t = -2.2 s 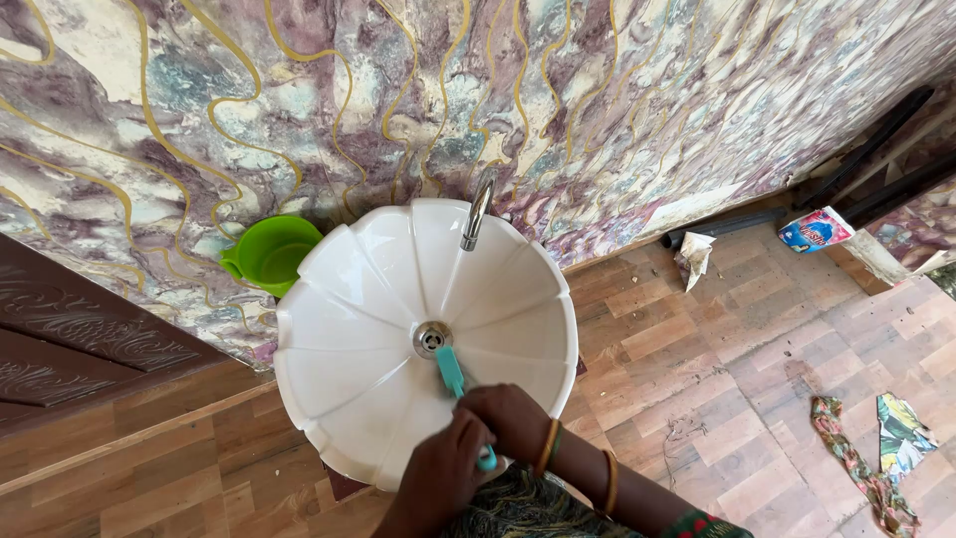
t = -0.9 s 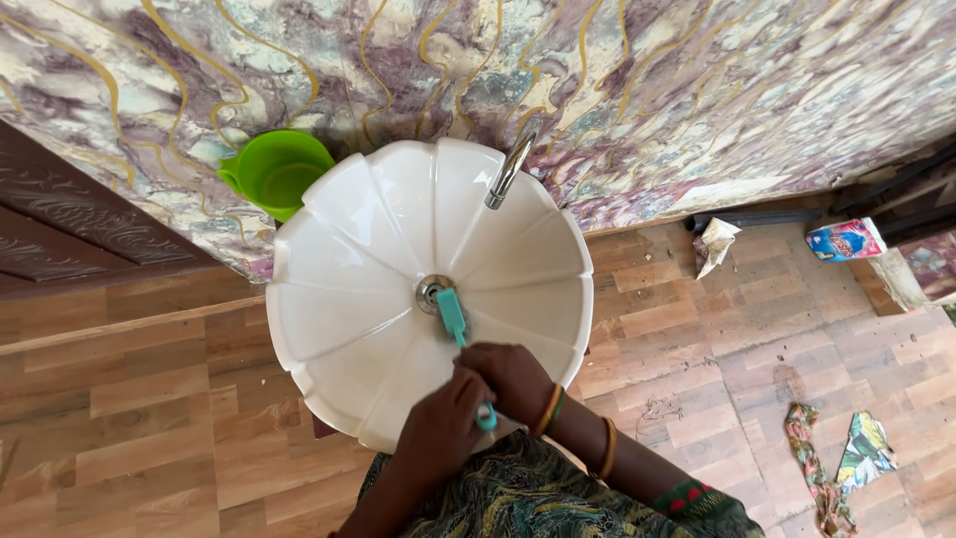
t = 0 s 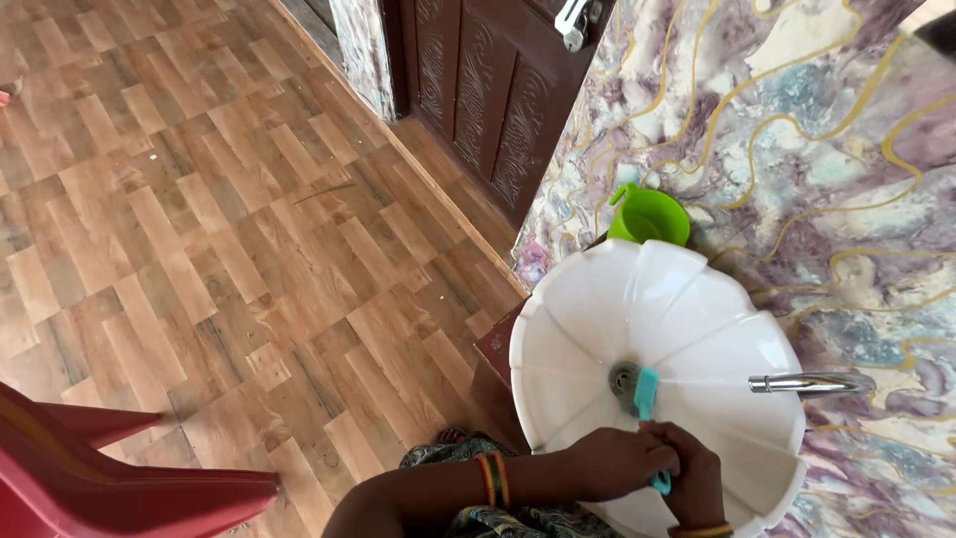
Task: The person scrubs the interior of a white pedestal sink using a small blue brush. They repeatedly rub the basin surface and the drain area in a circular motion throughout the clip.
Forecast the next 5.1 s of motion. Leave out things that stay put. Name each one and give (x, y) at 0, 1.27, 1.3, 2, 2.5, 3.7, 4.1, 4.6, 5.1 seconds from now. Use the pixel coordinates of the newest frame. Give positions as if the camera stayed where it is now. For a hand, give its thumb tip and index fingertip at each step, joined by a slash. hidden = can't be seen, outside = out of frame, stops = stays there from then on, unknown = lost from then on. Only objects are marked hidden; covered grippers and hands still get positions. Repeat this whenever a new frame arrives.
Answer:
small turquoise scrub brush: (647, 423) (654, 384) (652, 373) (666, 406) (667, 399) (675, 418) (677, 405) (683, 429) (686, 434)
left hand: (652, 482)/(665, 474) (683, 465)/(677, 434) (683, 463)/(676, 432) (683, 457)/(673, 446) (690, 469)/(679, 449) (691, 501)/(683, 464) (692, 483)/(686, 449) (697, 513)/(688, 475) (695, 521)/(693, 483)
right hand: (648, 458)/(649, 433) (665, 407)/(653, 393) (665, 400)/(654, 385) (666, 415)/(652, 407) (673, 421)/(664, 413) (676, 442)/(669, 435) (677, 432)/(670, 424) (680, 451)/(675, 446) (682, 458)/(682, 453)

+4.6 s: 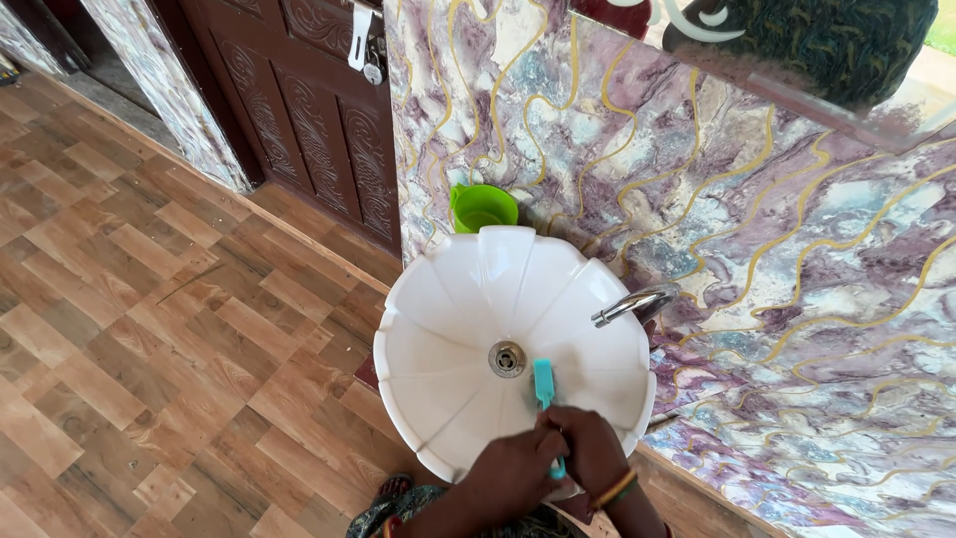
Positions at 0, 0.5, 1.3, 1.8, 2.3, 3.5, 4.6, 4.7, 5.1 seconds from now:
small turquoise scrub brush: (547, 408) (548, 412) (550, 403) (552, 409) (548, 407) (558, 394) (545, 394) (542, 373) (543, 380)
left hand: (565, 482)/(554, 449) (563, 491)/(557, 455) (566, 476)/(560, 439) (564, 487)/(560, 452) (563, 492)/(559, 454) (573, 475)/(562, 439) (572, 478)/(560, 442) (569, 451)/(554, 418) (565, 457)/(555, 425)
right hand: (546, 429)/(544, 425) (546, 434)/(547, 430) (549, 427)/(547, 420) (548, 433)/(550, 431) (542, 427)/(545, 425) (554, 422)/(550, 415) (542, 421)/(542, 417) (541, 399)/(542, 399) (540, 409)/(539, 400)

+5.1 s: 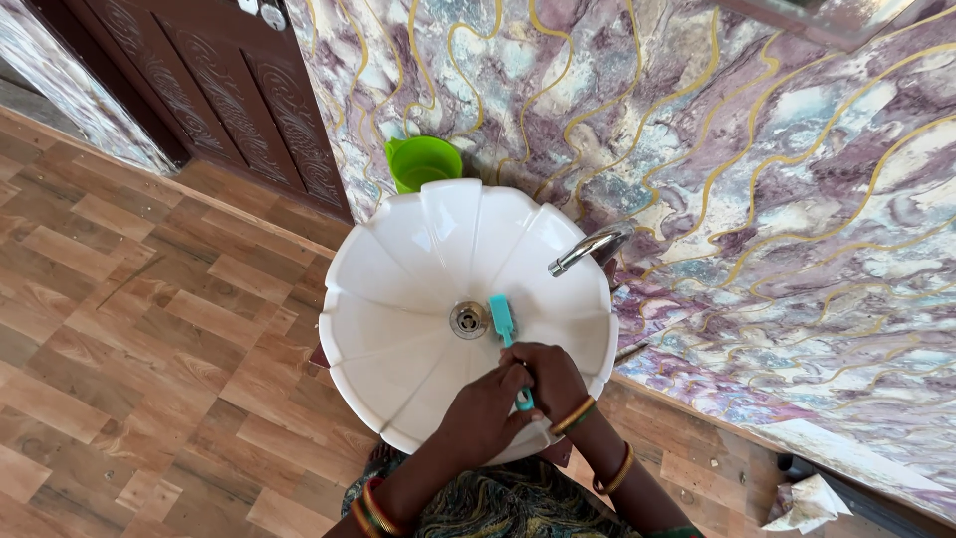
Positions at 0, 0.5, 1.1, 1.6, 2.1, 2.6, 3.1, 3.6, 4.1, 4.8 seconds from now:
small turquoise scrub brush: (508, 344) (507, 334) (515, 364) (523, 384) (517, 388) (517, 384) (502, 389) (483, 377) (493, 373) (467, 396)
left hand: (537, 416)/(525, 386) (542, 404)/(525, 378) (544, 439)/(528, 407) (544, 464)/(530, 428) (532, 476)/(517, 437) (539, 470)/(523, 432) (542, 470)/(521, 432) (526, 457)/(510, 425) (525, 443)/(511, 412) (504, 463)/(509, 461)
right hand: (509, 373)/(506, 364) (510, 367)/(509, 356) (516, 398)/(514, 393) (518, 418)/(519, 410) (506, 431)/(509, 420) (510, 428)/(511, 410) (506, 425)/(502, 412) (484, 422)/(481, 389) (487, 416)/(483, 391) (461, 451)/(460, 419)

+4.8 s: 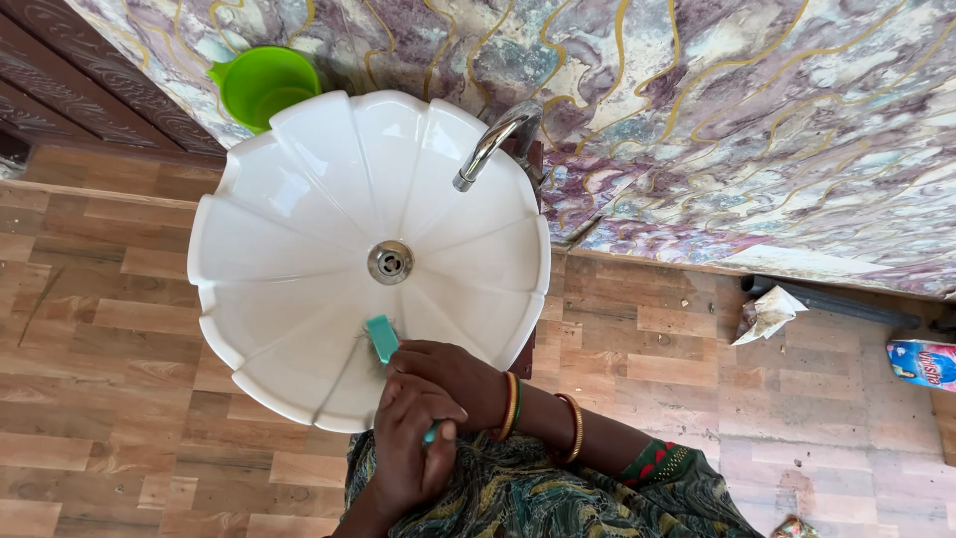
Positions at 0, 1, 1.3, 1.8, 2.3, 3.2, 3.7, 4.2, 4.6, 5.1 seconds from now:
small turquoise scrub brush: (393, 359) (431, 310) (424, 290) (384, 301) (379, 350) (384, 361) (410, 339) (403, 300) (410, 308) (407, 285)
left hand: (450, 417)/(454, 413) (427, 350)/(429, 375) (427, 342)/(429, 369) (402, 358)/(407, 380) (438, 468)/(432, 457) (427, 473)/(420, 471) (443, 393)/(443, 387) (449, 373)/(446, 378) (448, 386)/(443, 393) (446, 367)/(450, 360)
right hand: (403, 416)/(392, 384) (378, 372)/(395, 357) (376, 348)/(397, 328) (339, 349)/(364, 338) (358, 394)/(389, 389) (377, 402)/(405, 396) (389, 375)/(412, 368) (391, 344)/(401, 332) (405, 368)/(404, 349) (395, 350)/(404, 341)

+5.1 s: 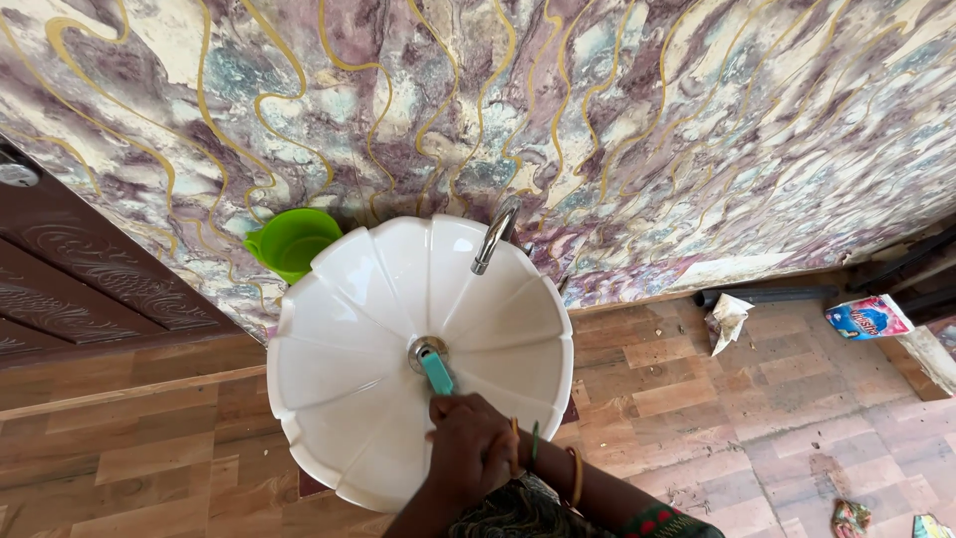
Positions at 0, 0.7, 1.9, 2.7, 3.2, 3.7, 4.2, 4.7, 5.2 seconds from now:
small turquoise scrub brush: (442, 386) (455, 427) (433, 374) (433, 388) (435, 379) (429, 378) (435, 379) (441, 396) (448, 360)
left hand: (509, 445)/(510, 438) (520, 473)/(514, 472) (503, 410)/(497, 435) (516, 437)/(514, 438) (511, 418)/(513, 426) (505, 420)/(500, 436) (506, 423)/(503, 439) (517, 452)/(512, 463) (500, 395)/(494, 367)
right hand: (440, 453)/(445, 442) (440, 488)/(465, 470) (424, 437)/(446, 421) (448, 431)/(448, 427) (443, 423)/(446, 420) (420, 430)/(442, 419) (422, 433)/(451, 417) (433, 453)/(455, 434) (460, 392)/(451, 370)

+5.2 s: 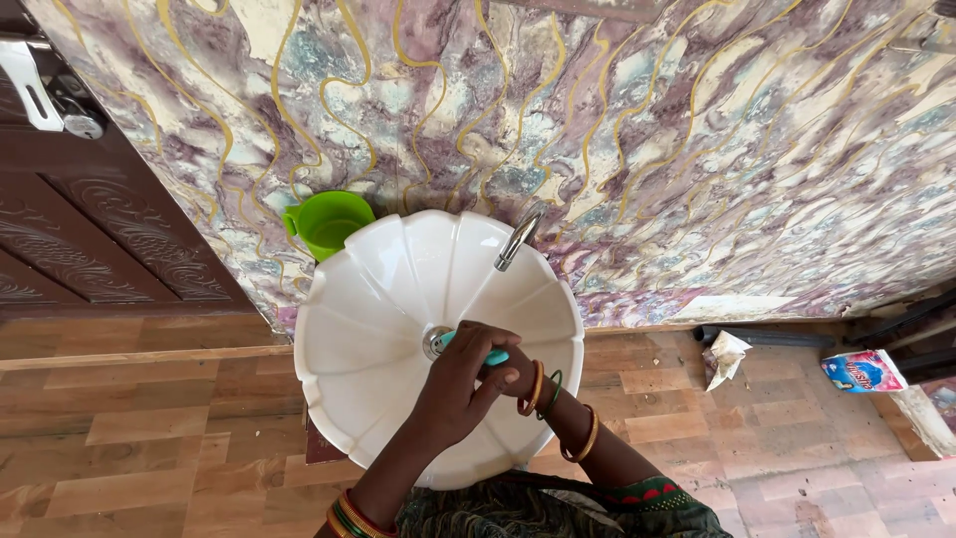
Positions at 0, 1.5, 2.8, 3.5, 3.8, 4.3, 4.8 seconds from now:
small turquoise scrub brush: (460, 345) (470, 358) (490, 357) (499, 359) (471, 350) (477, 353) (477, 356)
left hand: (512, 378)/(509, 351) (527, 376)/(529, 361) (547, 379)/(546, 365) (548, 382)/(548, 370) (532, 365)/(531, 359) (530, 370)/(532, 360) (532, 373)/(532, 365)
right hand: (466, 380)/(459, 358) (479, 382)/(467, 367) (506, 382)/(490, 363) (509, 388)/(490, 370) (490, 382)/(471, 364) (491, 382)/(480, 372) (492, 388)/(472, 366)

